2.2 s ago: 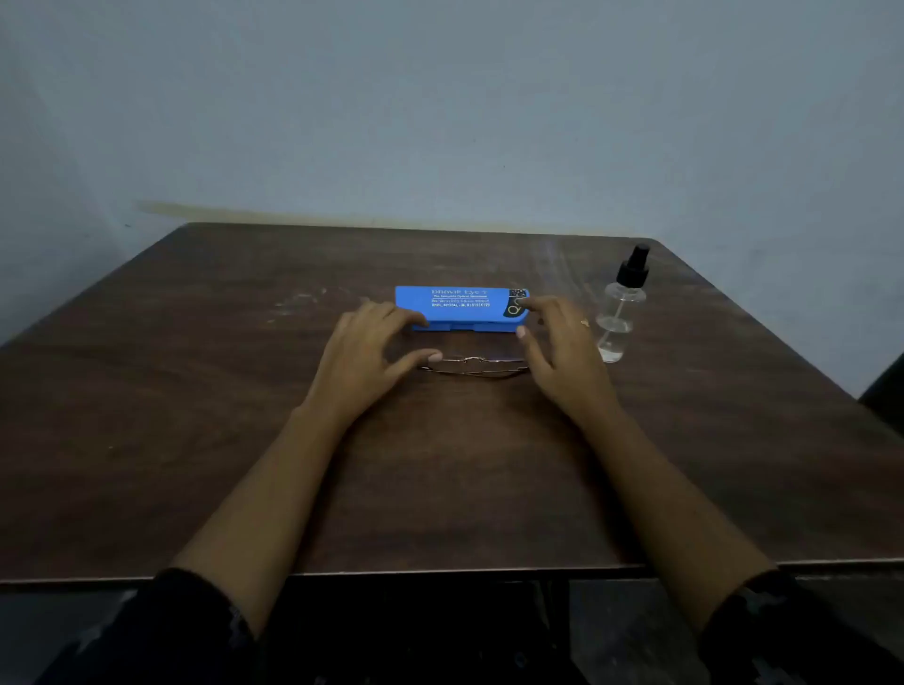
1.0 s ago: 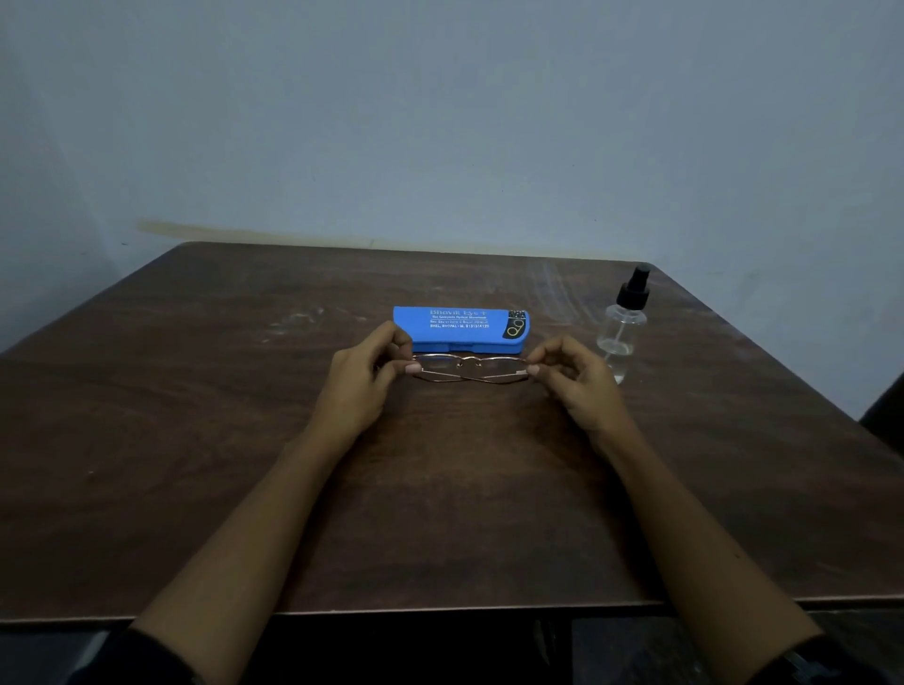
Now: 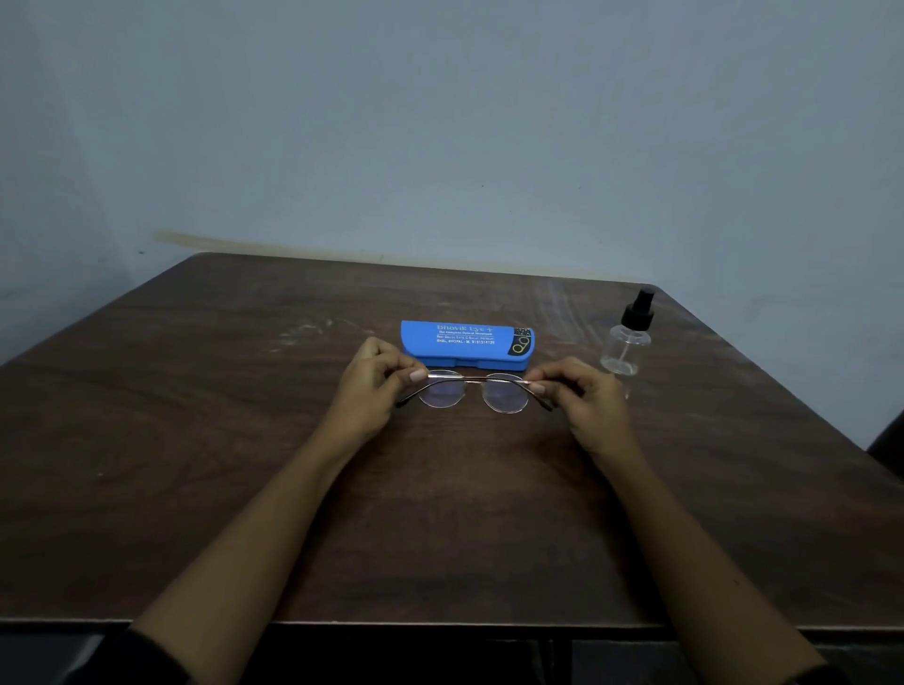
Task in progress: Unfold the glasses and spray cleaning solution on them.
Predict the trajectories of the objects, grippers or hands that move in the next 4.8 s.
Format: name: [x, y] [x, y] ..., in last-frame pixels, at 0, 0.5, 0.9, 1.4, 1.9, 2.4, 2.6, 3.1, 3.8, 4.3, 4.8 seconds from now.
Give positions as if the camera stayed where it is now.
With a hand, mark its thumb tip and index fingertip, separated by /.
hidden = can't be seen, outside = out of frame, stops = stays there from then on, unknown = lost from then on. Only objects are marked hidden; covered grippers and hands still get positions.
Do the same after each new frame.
wire-frame glasses: [473, 384] [474, 384] [479, 383] [480, 381] [478, 380] [477, 379] [480, 376] [480, 375] [476, 379] [475, 379] [447, 347]
clear spray bottle with black nozzle: [626, 347] [626, 347] [626, 347] [626, 347] [626, 347] [626, 347] [626, 347] [626, 347] [626, 347] [629, 348] [590, 364]
left hand: [420, 365]/[423, 369] [420, 358]/[433, 366] [420, 362]/[428, 359] [417, 368]/[425, 364] [414, 369]/[422, 365] [423, 370]/[422, 363] [416, 369]/[423, 365] [415, 367]/[420, 362] [413, 369]/[415, 369] [411, 367]/[415, 367] [385, 346]/[391, 346]
right hand: [533, 386]/[526, 379] [529, 388]/[526, 381] [534, 386]/[531, 380] [530, 380]/[529, 377] [540, 371]/[544, 377] [537, 370]/[542, 369] [537, 367]/[542, 361] [577, 363]/[581, 337] [583, 361]/[641, 333] [598, 360]/[647, 321] [556, 347]/[610, 295]

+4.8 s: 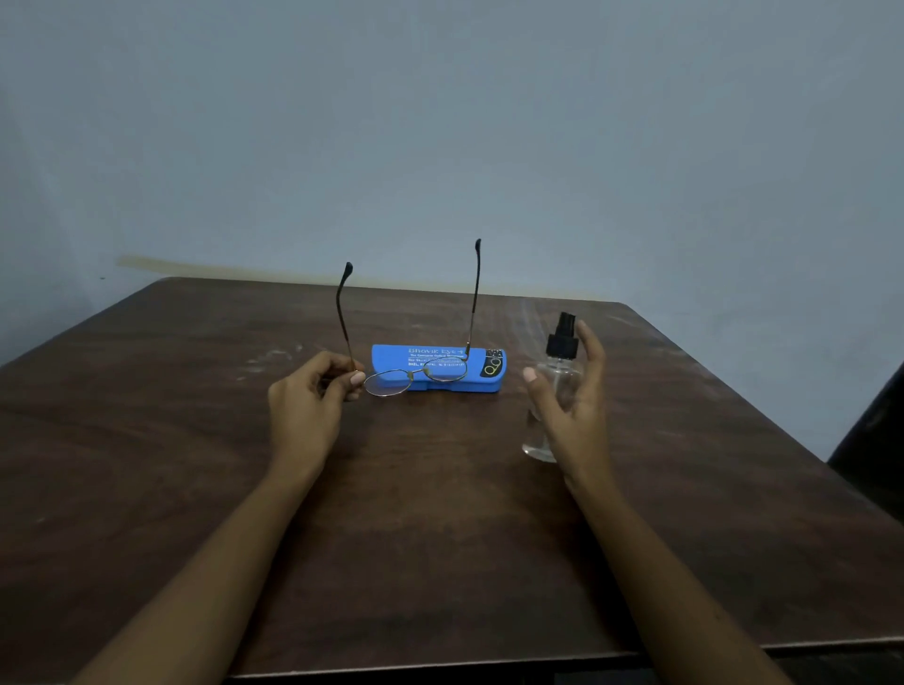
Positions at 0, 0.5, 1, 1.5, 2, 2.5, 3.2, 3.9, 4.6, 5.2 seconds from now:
wire-frame glasses: [417, 371] [402, 360] [379, 344] stops
clear spray bottle with black nozzle: [554, 388] [457, 397] [404, 388] [403, 395] [402, 397] [397, 386] [399, 401] [396, 404] [434, 389] [436, 390]
left hand: [354, 372]/[360, 372] [338, 358]/[344, 359] [323, 349]/[329, 353] [329, 350]/[332, 351] [327, 351]/[332, 353] [326, 351]/[331, 352] [327, 353]/[333, 354] [325, 353]/[332, 355] [311, 354]/[321, 352] [307, 354]/[317, 354]
right hand: [524, 369]/[575, 317] [431, 391]/[425, 311] [382, 377]/[372, 329] [382, 384]/[370, 334] [375, 386]/[372, 332] [388, 394]/[377, 299] [386, 402]/[369, 321] [380, 407]/[366, 339] [418, 388]/[414, 323] [419, 388]/[414, 315]

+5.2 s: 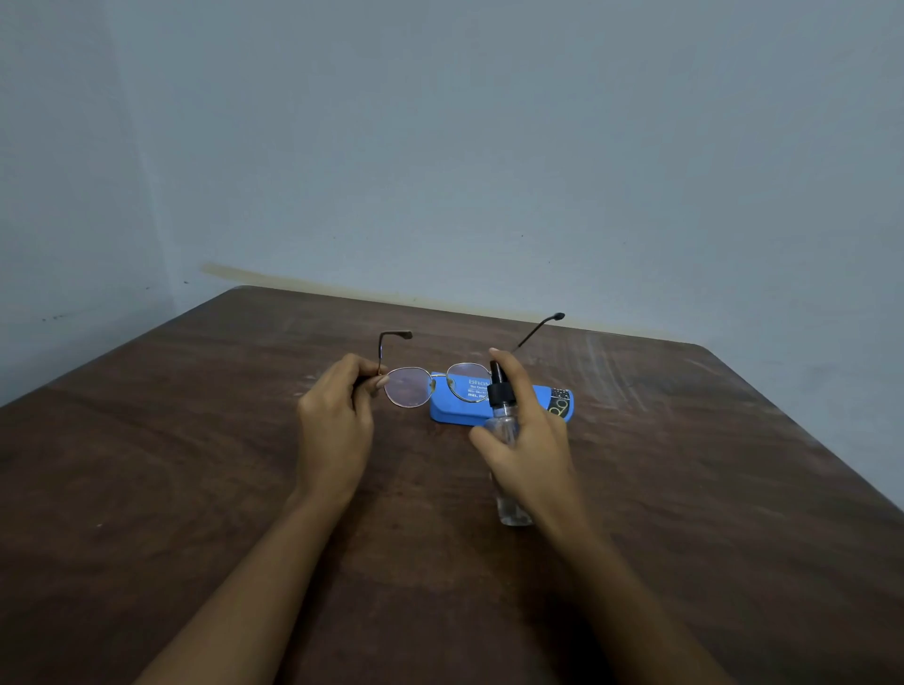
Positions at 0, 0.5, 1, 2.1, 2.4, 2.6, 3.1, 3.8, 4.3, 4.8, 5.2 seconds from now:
wire-frame glasses: [439, 377] [439, 377] [438, 377] [448, 355] [449, 359] stops
clear spray bottle with black nozzle: [506, 441] [507, 442] [510, 440] [485, 440] [473, 447] stops
left hand: [366, 379]/[376, 380] [366, 380]/[377, 380] [367, 380]/[376, 378] [395, 400]/[402, 390] [397, 408]/[405, 397] stops
right hand: [480, 429]/[482, 350] [481, 429]/[483, 359] [483, 429]/[489, 357] [458, 438]/[458, 347] [449, 445]/[440, 365] [448, 448]/[438, 369] [445, 453]/[429, 369] [443, 455]/[430, 373] [443, 456]/[426, 356] [443, 455]/[429, 358] [447, 453]/[432, 372]

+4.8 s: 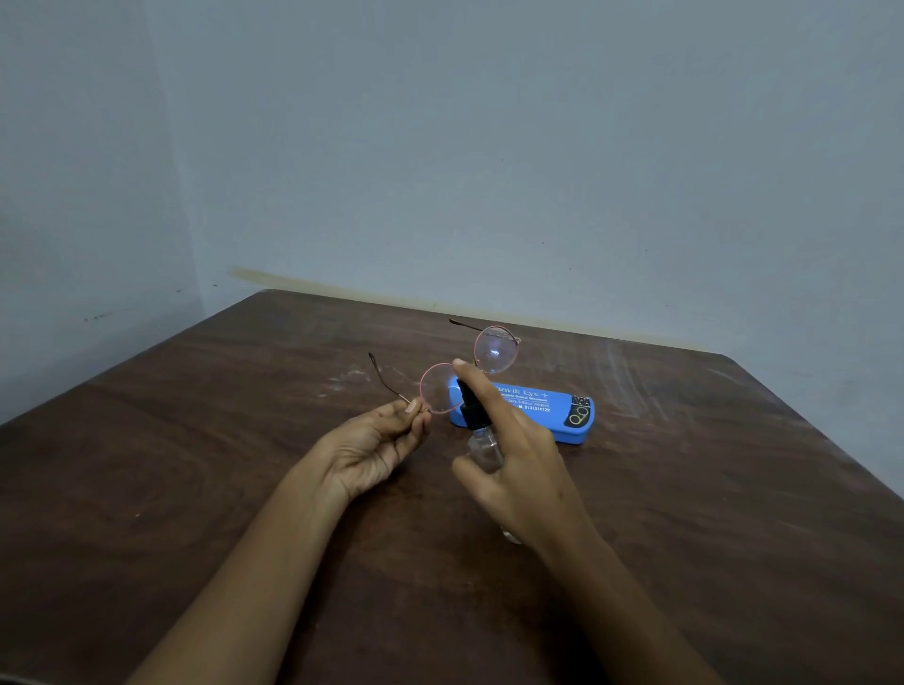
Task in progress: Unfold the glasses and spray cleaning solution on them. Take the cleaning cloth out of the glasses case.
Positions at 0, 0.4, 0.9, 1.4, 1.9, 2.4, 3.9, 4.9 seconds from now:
wire-frame glasses: [472, 366] [471, 369] [472, 369] [478, 381] [477, 380] [489, 396] [523, 439] [524, 439]
clear spray bottle with black nozzle: [487, 453] [491, 455] [490, 456] [546, 435] [545, 435] [576, 417] [687, 435] [689, 432]
left hand: [417, 415]/[426, 403] [417, 416]/[427, 403] [417, 418]/[427, 404] [420, 423]/[432, 406] [421, 423]/[433, 406] [429, 416]/[437, 410] [454, 424]/[467, 426] [457, 433]/[467, 432]
right hand: [465, 460]/[453, 363] [469, 457]/[455, 377] [468, 456]/[453, 373] [520, 429]/[526, 346] [519, 428]/[528, 344] [555, 412]/[593, 330] [685, 412]/[738, 381] [604, 440]/[598, 431]

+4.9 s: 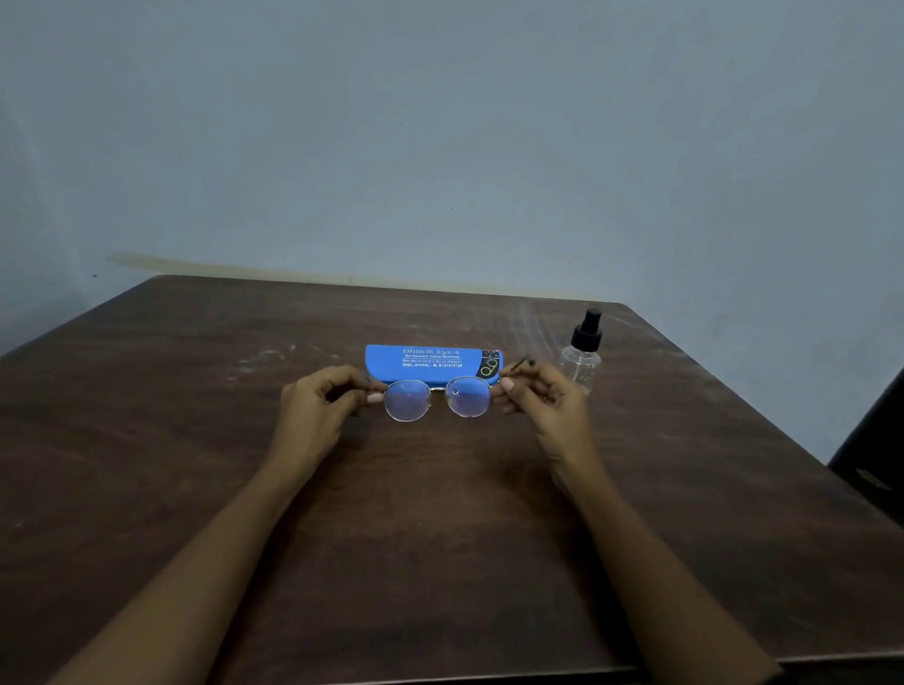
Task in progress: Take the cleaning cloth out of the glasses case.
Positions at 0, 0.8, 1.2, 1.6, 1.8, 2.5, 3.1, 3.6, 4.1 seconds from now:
blue glasses case: [434, 364] [434, 364] [434, 364] [434, 364] [434, 364] [434, 364] [431, 368] [426, 361] [421, 351]
left hand: [372, 395]/[381, 392] [382, 405]/[389, 385] [380, 409]/[388, 391] [377, 408]/[388, 394] [373, 401]/[389, 396] [350, 384]/[363, 370] [385, 368]/[383, 327] [385, 362]/[378, 325] [399, 349]/[368, 315]
right hand: [508, 383]/[502, 375] [516, 407]/[513, 399] [512, 420]/[515, 404] [513, 421]/[512, 405] [513, 419]/[512, 405] [529, 397]/[516, 393] [477, 353]/[468, 339] [448, 367]/[447, 337] [440, 355]/[432, 337]

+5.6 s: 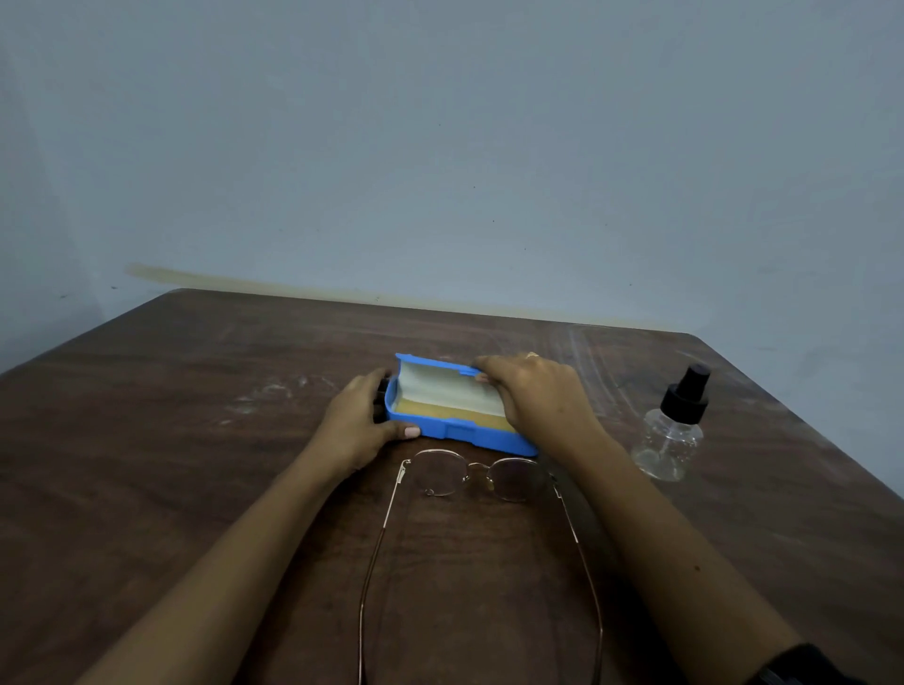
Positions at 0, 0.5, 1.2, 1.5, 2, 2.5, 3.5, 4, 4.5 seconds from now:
blue glasses case: [458, 407] [460, 404] [459, 401] [459, 403] [458, 404] [460, 406] [467, 431] stops
yellow cleaning cloth: [452, 415] [452, 415] [452, 415] [452, 415] [452, 415] [463, 414] [493, 394] [482, 378] [453, 389]
left hand: [417, 432]/[395, 369] [419, 433]/[402, 348] [419, 433]/[392, 347] [419, 429]/[390, 348] [419, 431]/[391, 352] [422, 431]/[399, 353] [416, 367]/[393, 332] [463, 367]/[460, 367] [425, 346]/[432, 350]
right hand: [485, 367]/[469, 352] [487, 351]/[475, 345] [529, 383]/[530, 378] [535, 399]/[523, 400] [532, 402]/[532, 406] [526, 399]/[521, 404] [525, 364]/[513, 353] [503, 357]/[505, 315] [481, 377]/[456, 363]

